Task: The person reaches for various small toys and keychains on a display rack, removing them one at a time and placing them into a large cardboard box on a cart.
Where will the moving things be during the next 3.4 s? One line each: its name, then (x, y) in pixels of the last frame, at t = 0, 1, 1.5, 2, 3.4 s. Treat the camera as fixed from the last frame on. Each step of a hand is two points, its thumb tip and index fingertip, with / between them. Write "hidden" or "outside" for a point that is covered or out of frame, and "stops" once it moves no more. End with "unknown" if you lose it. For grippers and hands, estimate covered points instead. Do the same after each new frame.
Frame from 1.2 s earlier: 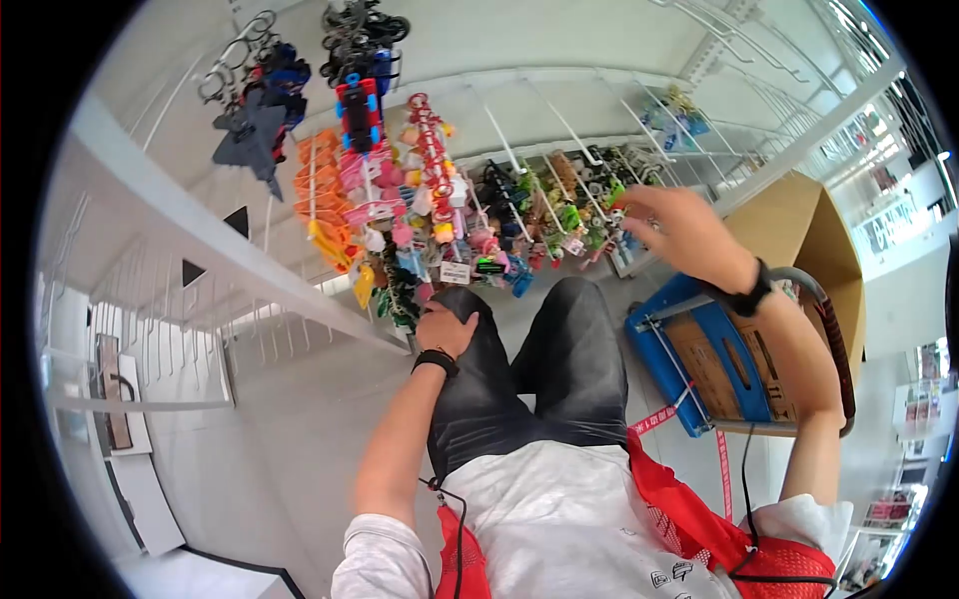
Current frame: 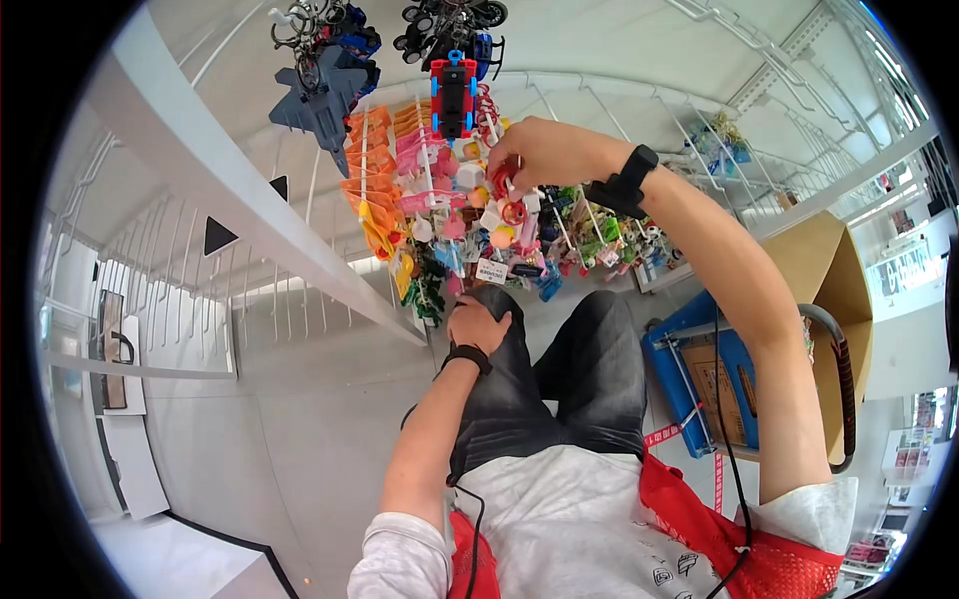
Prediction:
bunch of red-ring charm keychains: (505, 199) (835, 242) hidden hidden hidden
small bunch of red-ring charm keychains: (484, 124) (484, 124) (484, 124) (484, 117) (480, 143)
right hand: (516, 181)/(495, 167) (850, 235)/(838, 214) (810, 259)/(810, 259) (486, 120)/(497, 98) (488, 121)/(484, 113)

